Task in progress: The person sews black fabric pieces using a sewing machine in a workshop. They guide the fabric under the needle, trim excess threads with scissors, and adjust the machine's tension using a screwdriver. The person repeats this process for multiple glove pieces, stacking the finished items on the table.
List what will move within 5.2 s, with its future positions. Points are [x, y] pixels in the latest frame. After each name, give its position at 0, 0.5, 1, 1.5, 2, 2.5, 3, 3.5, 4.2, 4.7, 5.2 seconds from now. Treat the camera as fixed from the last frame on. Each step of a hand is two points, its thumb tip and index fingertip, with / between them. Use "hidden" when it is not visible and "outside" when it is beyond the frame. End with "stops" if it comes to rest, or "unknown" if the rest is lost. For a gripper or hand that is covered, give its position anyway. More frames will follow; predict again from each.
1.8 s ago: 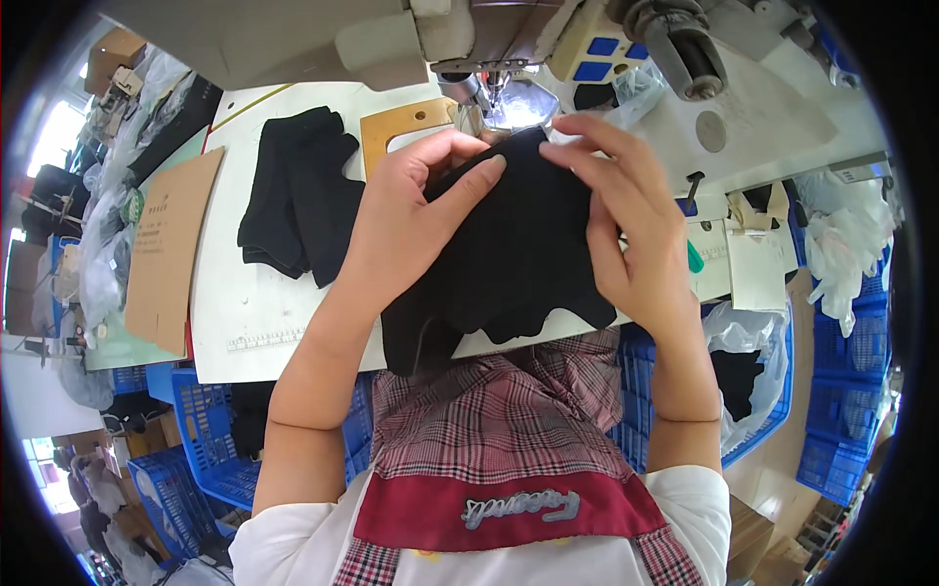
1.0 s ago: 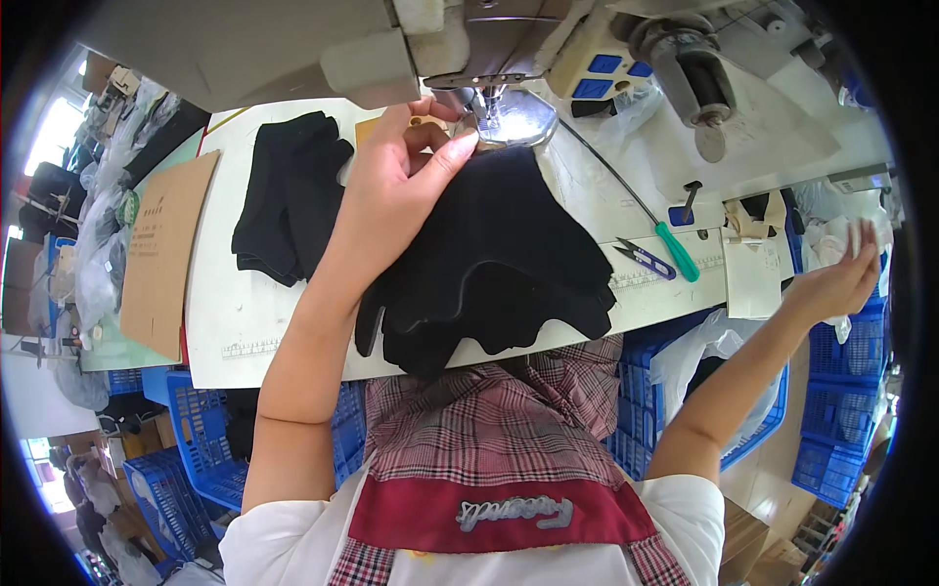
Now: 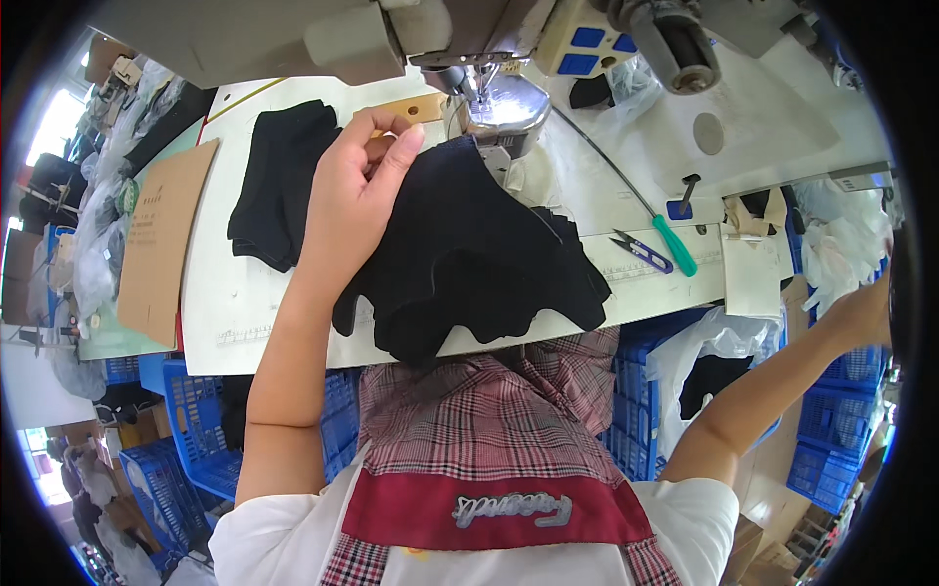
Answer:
black fabric piece: [448, 212] [467, 214] [468, 196] [461, 190] [452, 193] [443, 196] [436, 200] [458, 189] [475, 197] [487, 185] [479, 162]
left hand: [419, 134]/[408, 139] [465, 124]/[454, 153] [461, 116]/[453, 135] [455, 106]/[460, 120] [448, 112]/[454, 119] [451, 112]/[452, 113] [449, 123]/[458, 131] [449, 108]/[453, 124] [410, 118]/[423, 101] [416, 200]/[463, 160] [413, 174]/[462, 131]

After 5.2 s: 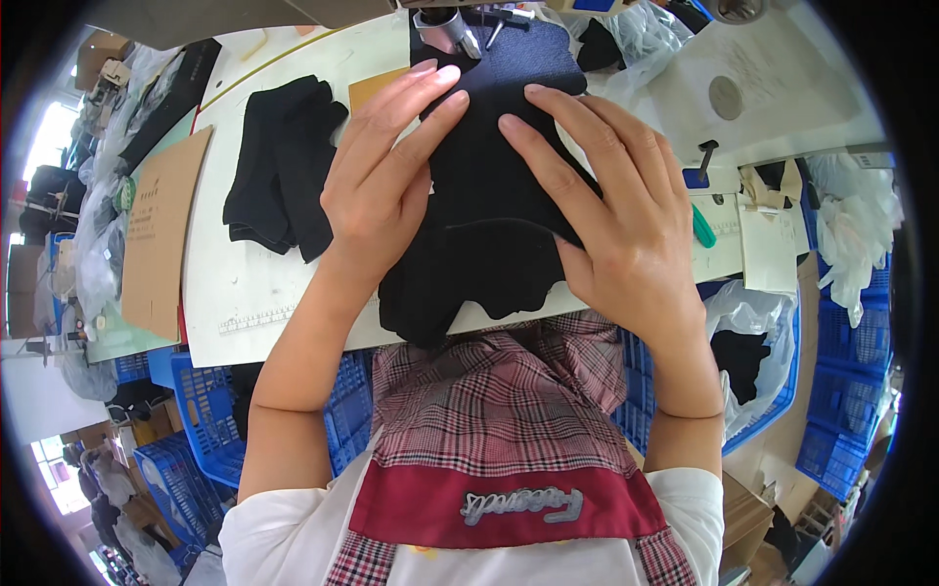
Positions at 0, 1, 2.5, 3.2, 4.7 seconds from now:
black fabric piece: [484, 125] [479, 80] [502, 38] [500, 35] [358, 213]
left hand: [413, 142]/[464, 92] [429, 97]/[456, 62] [435, 81]/[436, 60] [433, 79]/[434, 59] [356, 245]/[386, 228]
right hand: [566, 206]/[522, 124] [539, 137]/[492, 81] [527, 82]/[516, 57] [524, 80]/[513, 57] [668, 221]/[672, 203]

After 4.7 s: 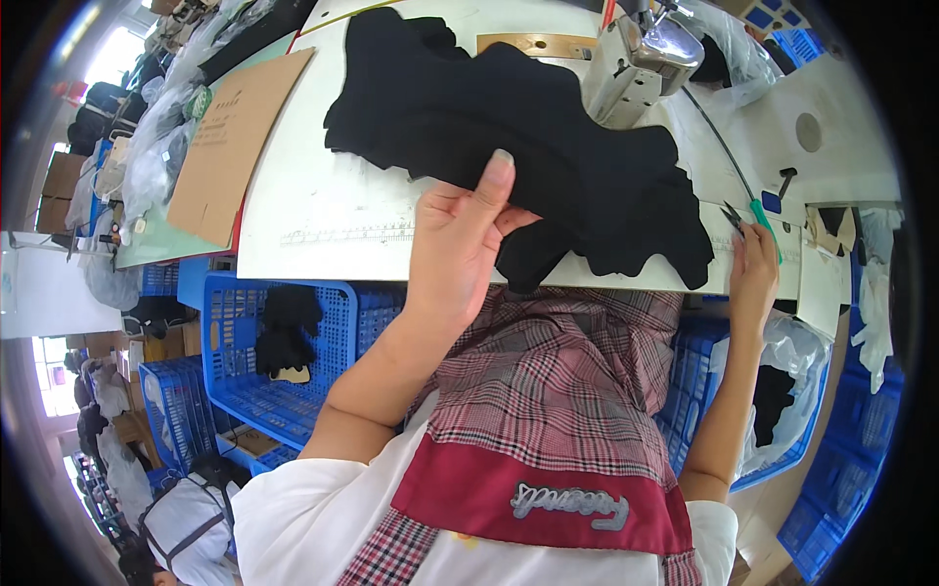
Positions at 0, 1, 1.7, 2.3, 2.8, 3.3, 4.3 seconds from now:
black fabric piece: [499, 132] [766, 276] [773, 298] [747, 341] [748, 347] [730, 347] [403, 93]
purple thread snips: [737, 223] [812, 338] [790, 355] [803, 330] [794, 322] [818, 319] [753, 248]
left hand: [491, 160]/[520, 155] [689, 325]/[736, 277] [690, 331]/[750, 291] [733, 329]/[747, 275] [732, 341]/[750, 291] [684, 358]/[688, 334] [365, 66]/[354, 54]
right hand: [739, 238]/[744, 222] [802, 331]/[817, 317] [779, 336]/[794, 339] [788, 319]/[806, 319] [775, 316]/[796, 309] [814, 315]/[818, 309] [449, 215]/[445, 150]

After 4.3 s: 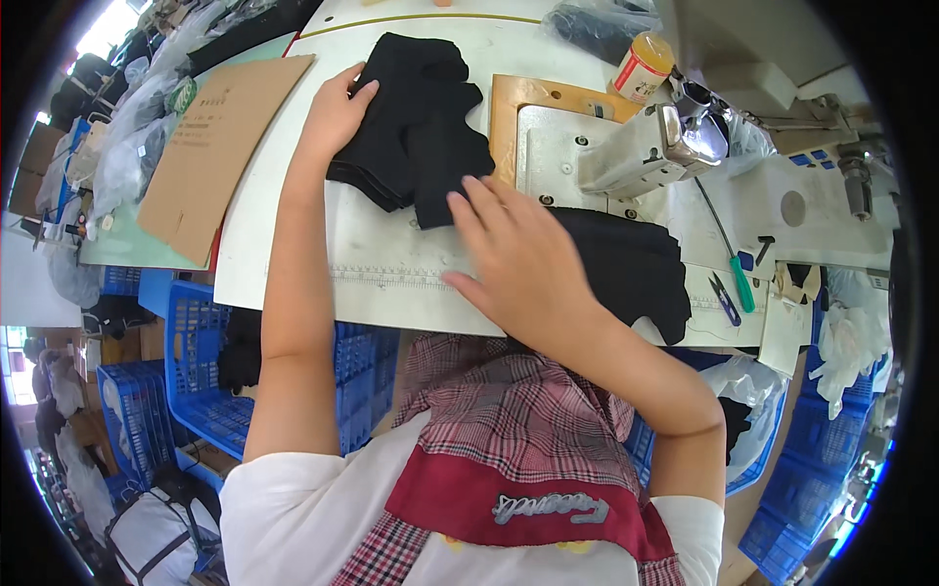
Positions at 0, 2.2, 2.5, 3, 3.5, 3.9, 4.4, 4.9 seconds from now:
black fabric piece: [609, 264] [614, 196] [615, 191] [617, 187] [617, 184] [617, 184] [616, 185] [619, 175]
left hand: [374, 84]/[362, 67] [646, 92]/[641, 125] [644, 115]/[632, 143] [645, 112]/[645, 118] [643, 113]/[645, 112] [644, 117]/[648, 114] [645, 118]/[648, 112] [641, 111]/[645, 113]
right hand: [458, 264]/[463, 199] [679, 204]/[688, 159] [681, 199]/[690, 156] [684, 198]/[693, 156] [680, 199]/[693, 155] [680, 198]/[692, 155] [680, 199]/[693, 154] [689, 187]/[691, 150]

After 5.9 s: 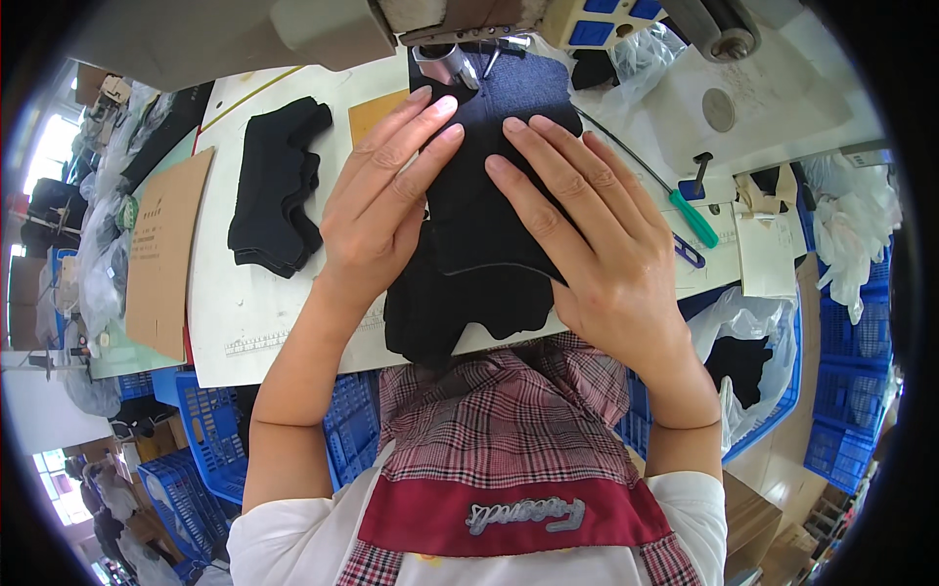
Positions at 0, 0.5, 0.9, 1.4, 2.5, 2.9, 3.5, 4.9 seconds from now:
black fabric piece: [484, 157] [476, 150] [484, 139] [485, 126] [481, 119] [481, 106] [474, 100] [505, 65]
left hand: [416, 170]/[459, 124] [415, 161]/[458, 117] [414, 152]/[458, 109] [409, 152]/[455, 107] [408, 143]/[452, 99] [412, 133]/[450, 93] [418, 122]/[441, 90] [447, 115]/[456, 94]
right hand: [571, 234]/[505, 160] [571, 226]/[506, 158] [577, 203]/[516, 143] [569, 202]/[510, 122] [562, 171]/[504, 115] [555, 161]/[502, 111] [546, 161]/[491, 106] [539, 130]/[509, 98]

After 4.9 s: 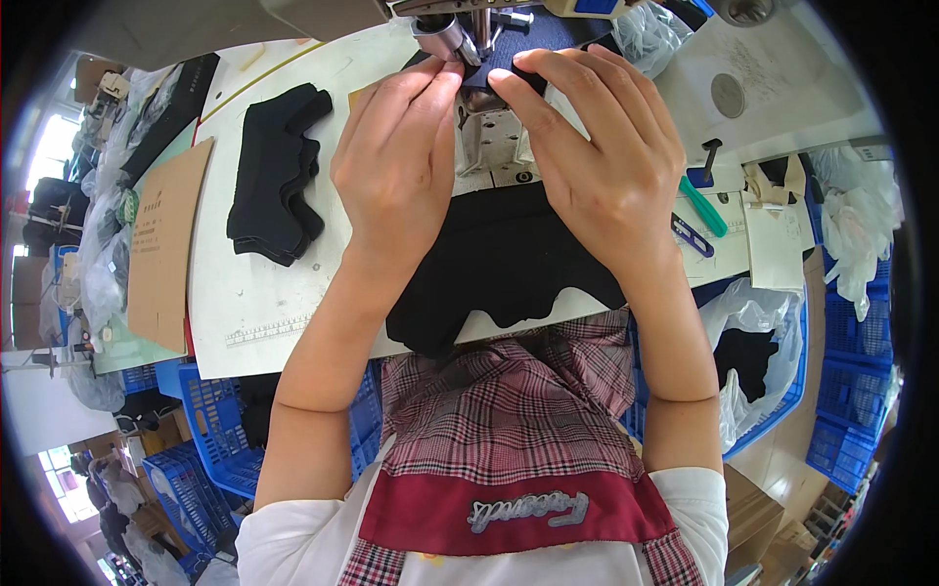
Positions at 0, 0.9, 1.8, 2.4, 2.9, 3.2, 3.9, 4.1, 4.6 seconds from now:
black fabric piece: [506, 44] [501, 34] [237, 93] [431, 261] [502, 279] [504, 283] [499, 276] [514, 271] [519, 274]
purple thread snips: [690, 236] [690, 236] [678, 235] [687, 229] [647, 295] [602, 306] [581, 329] [635, 301] [667, 351]
left hand: [446, 96]/[455, 75] [423, 79]/[435, 59] [236, 113]/[262, 99] [424, 292]/[454, 282] [502, 321]/[508, 335] [515, 324]/[527, 331] [529, 325]/[540, 336] [541, 322]/[549, 335] [533, 308]/[548, 320]
right hand: [543, 110]/[511, 78] [519, 70]/[506, 53] [672, 213]/[674, 189] [698, 239]/[702, 222] [655, 289]/[658, 265] [594, 307]/[609, 283] [564, 319]/[581, 286] [604, 278]/[607, 271] [634, 308]/[649, 301]

